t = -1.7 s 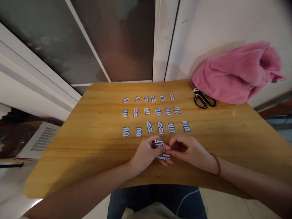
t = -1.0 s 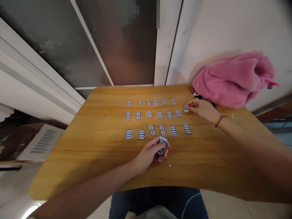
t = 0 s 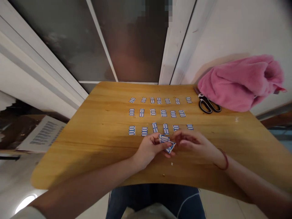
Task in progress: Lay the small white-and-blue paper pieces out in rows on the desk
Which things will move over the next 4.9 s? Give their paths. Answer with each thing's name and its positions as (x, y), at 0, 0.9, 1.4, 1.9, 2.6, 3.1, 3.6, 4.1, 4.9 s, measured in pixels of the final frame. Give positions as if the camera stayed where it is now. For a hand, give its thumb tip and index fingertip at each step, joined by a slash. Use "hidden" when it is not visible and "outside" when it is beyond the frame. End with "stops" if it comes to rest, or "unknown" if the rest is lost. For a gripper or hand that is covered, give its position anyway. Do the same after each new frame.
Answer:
stack of white-and-blue paper pieces: (167, 144) (168, 139) (168, 142) (167, 141) (173, 148) (171, 140) (173, 140) (172, 143) (172, 145)
white-and-blue paper piece: hidden hidden hidden (188, 138) (205, 129) stops
white-and-blue paper piece: hidden hidden hidden hidden hidden hidden (164, 132) (120, 126) (120, 129)
left hand: (174, 143)/(169, 144) (170, 139)/(175, 138) (173, 143)/(173, 142) (172, 142)/(170, 139) (177, 151)/(175, 149) (171, 140)/(163, 136) (167, 135)/(171, 136) (123, 129)/(118, 137) (129, 128)/(123, 130)
right hand: (178, 143)/(172, 141) (193, 111)/(197, 111) (174, 139)/(172, 138) (188, 135)/(190, 136) unknown

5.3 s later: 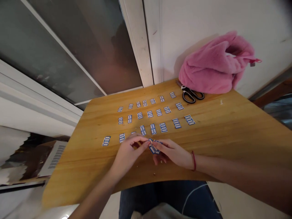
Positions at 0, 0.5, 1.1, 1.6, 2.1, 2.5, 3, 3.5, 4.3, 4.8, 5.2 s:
white-and-blue paper piece: hidden hidden (150, 143) (149, 143) (111, 119) (110, 124) stops
white-and-blue paper piece: hidden hidden hidden hidden hidden hidden hidden hidden hidden (143, 134) (100, 108)
left hand: (150, 142)/(151, 143) (147, 141)/(145, 145) (147, 141)/(147, 141) (145, 140)/(144, 140) (111, 118)/(110, 118) (110, 123)/(108, 123) (141, 131)/(141, 130) (114, 107)/(113, 107) (135, 113)/(136, 113) (143, 135)/(138, 131) (100, 110)/(98, 110)
right hand: (152, 141)/(151, 154) (151, 146)/(152, 158) (149, 147)/(153, 159) (150, 145)/(151, 157) (150, 145)/(144, 153) (150, 145)/(145, 153) (152, 143)/(147, 154) (151, 145)/(144, 147) (153, 141)/(158, 145) (153, 138)/(158, 141) (157, 133)/(155, 142)

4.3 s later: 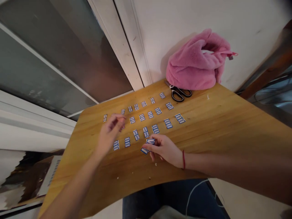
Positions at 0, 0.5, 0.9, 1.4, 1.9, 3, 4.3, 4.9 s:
white-and-blue paper piece: hidden (133, 139) (91, 118) (95, 122) stops
white-and-blue paper piece: hidden (152, 139) (153, 140) (151, 142) (149, 149) (94, 134) stops
left hand: (123, 119)/(125, 119) (132, 141)/(128, 137) (91, 119)/(89, 120) (94, 121)/(90, 118) (149, 149)/(148, 155) (85, 128)/(85, 124) (110, 122)/(108, 115) (120, 122)/(118, 112)
right hand: (142, 145)/(149, 148) (143, 142)/(149, 144) (146, 136)/(146, 146) (144, 139)/(143, 156) (140, 155)/(156, 167) (141, 154)/(149, 164) (141, 156)/(148, 168) (141, 157)/(148, 168)

